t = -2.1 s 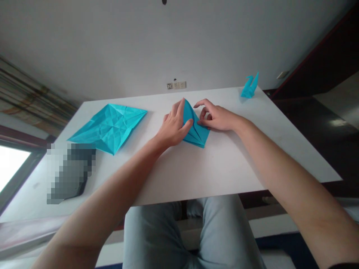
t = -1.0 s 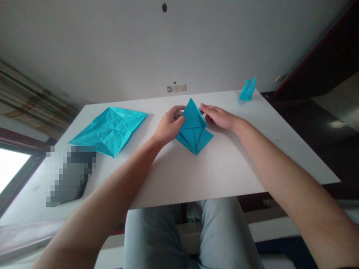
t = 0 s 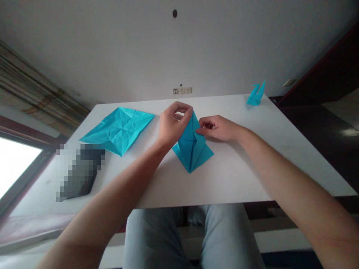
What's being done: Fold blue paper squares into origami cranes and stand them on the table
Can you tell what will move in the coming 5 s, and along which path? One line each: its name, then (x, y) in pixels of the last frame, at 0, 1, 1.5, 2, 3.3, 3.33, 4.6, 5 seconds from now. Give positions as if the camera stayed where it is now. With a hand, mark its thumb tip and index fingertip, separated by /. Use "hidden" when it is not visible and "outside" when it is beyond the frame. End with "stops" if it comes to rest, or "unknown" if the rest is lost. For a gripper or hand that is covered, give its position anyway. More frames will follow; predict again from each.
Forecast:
partly folded blue origami paper: (192, 143) (196, 141) (201, 139) stops
left hand: (190, 110)/(191, 111) (192, 131)/(196, 127) (200, 145)/(202, 125) (200, 147)/(201, 125) (200, 153)/(201, 127) (200, 153)/(201, 127) (204, 148)/(202, 125) (202, 164)/(202, 124)
right hand: (194, 134)/(201, 133) (200, 137)/(200, 130) (205, 137)/(200, 123) (204, 123)/(198, 121) (204, 124)/(198, 121) (204, 124)/(198, 120) (200, 127)/(198, 118) (200, 126)/(200, 118)

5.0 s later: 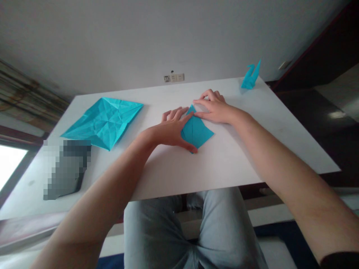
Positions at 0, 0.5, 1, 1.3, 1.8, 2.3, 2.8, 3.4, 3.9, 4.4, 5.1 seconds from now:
partly folded blue origami paper: (195, 129) (193, 122) (190, 111) (194, 106) (197, 98) (192, 99) (191, 113) (193, 118) (190, 118) (189, 118) (190, 112)
left hand: (196, 153)/(195, 112) (197, 133)/(187, 102) (192, 117)/(183, 101) (188, 109)/(175, 94) (193, 102)/(194, 97) (188, 96)/(187, 89) (188, 111)/(189, 103) (191, 122)/(194, 115) (190, 124)/(192, 114) (194, 133)/(192, 115) (191, 133)/(182, 110)
right hand: (193, 115)/(193, 106) (192, 116)/(200, 111) (191, 112)/(199, 100) (194, 103)/(204, 96) (193, 93)/(200, 87) (190, 98)/(192, 79) (192, 109)/(194, 104) (200, 112)/(199, 106) (196, 122)/(193, 108) (195, 128)/(195, 121) (193, 126)/(193, 114)

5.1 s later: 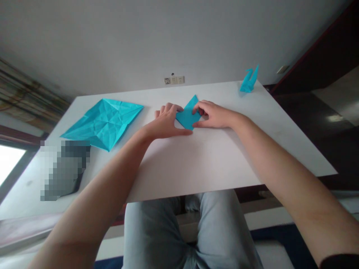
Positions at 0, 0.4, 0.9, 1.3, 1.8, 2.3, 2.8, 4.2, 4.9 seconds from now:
partly folded blue origami paper: (190, 114) (190, 116) (192, 118) (194, 117) (201, 119) (203, 120) (202, 120) stops
left hand: (190, 135)/(182, 112) (186, 124)/(181, 110) (189, 127)/(193, 116) (193, 129)/(200, 120) (199, 133)/(206, 129) (201, 135)/(206, 126) (200, 135)/(206, 127) (204, 134)/(205, 133) (191, 124)/(182, 114)
right hand: (193, 127)/(193, 116) (193, 124)/(192, 119) (199, 126)/(200, 120) (197, 120)/(207, 116) (203, 120)/(210, 120) (209, 126)/(212, 121) (210, 128)/(208, 122) (202, 118)/(205, 111) (200, 114)/(204, 112)

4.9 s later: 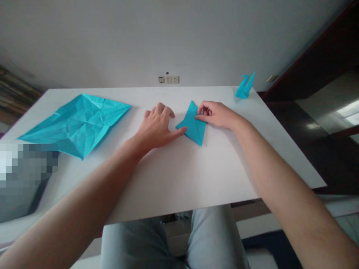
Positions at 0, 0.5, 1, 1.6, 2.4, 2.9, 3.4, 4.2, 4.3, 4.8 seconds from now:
partly folded blue origami paper: (194, 124) (189, 127) (189, 126) (190, 127) (192, 126) (191, 126) (190, 125) (190, 126) (190, 126) (191, 133)
left hand: (184, 128)/(175, 117) (178, 127)/(173, 128) (188, 136)/(188, 128) (190, 138)/(184, 123) (189, 147)/(188, 142) (191, 141)/(192, 125) (184, 126)/(182, 125) (184, 129)/(183, 120) (183, 127)/(184, 121) (183, 134)/(190, 130)
right hand: (195, 118)/(199, 116) (190, 121)/(194, 119) (190, 122)/(193, 120) (190, 127)/(191, 117) (191, 125)/(191, 116) (190, 125)/(191, 117) (192, 126)/(195, 117) (193, 128)/(196, 118) (191, 129)/(196, 120) (192, 131)/(193, 127)

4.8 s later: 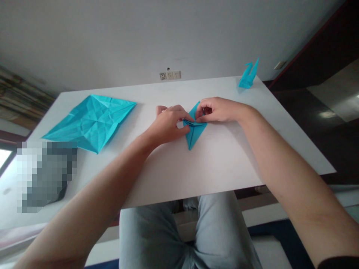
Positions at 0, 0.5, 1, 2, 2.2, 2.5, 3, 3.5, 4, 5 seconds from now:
partly folded blue origami paper: (194, 126) (195, 126) (195, 122) (196, 121) (197, 121) (199, 121) (196, 117) (196, 119) (193, 114) (189, 114)
left hand: (186, 127)/(193, 123) (189, 120)/(189, 120) (189, 123)/(191, 116) (191, 132)/(187, 128) (191, 131)/(188, 126) (189, 129)/(188, 126) (183, 116)/(182, 114) (182, 119)/(183, 117) (179, 113)/(180, 97) (189, 129)/(188, 100)
right hand: (195, 124)/(196, 120) (193, 122)/(196, 117) (192, 121)/(193, 110) (203, 126)/(207, 122) (205, 125)/(204, 121) (199, 116)/(200, 115) (195, 115)/(202, 112) (202, 117)/(201, 115) (195, 108)/(203, 112) (192, 105)/(200, 112)

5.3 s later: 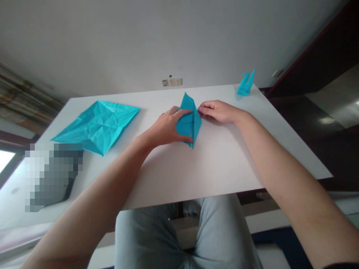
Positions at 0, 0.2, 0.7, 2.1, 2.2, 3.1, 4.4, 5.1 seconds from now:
partly folded blue origami paper: (190, 121) (191, 124) (192, 126) (194, 128) (194, 128) (197, 132) (198, 130) (195, 125)
left hand: (191, 141)/(192, 112) (191, 145)/(194, 115) (192, 150)/(193, 124) (177, 119)/(181, 117) (180, 123)/(183, 119) (196, 138)/(196, 120) (197, 150)/(194, 120) (192, 133)/(188, 117)
right hand: (193, 111)/(199, 116) (193, 114)/(199, 117) (191, 113)/(199, 114) (197, 134)/(197, 120) (197, 134)/(199, 120) (198, 124)/(197, 109) (193, 122)/(191, 110) (197, 125)/(201, 115)

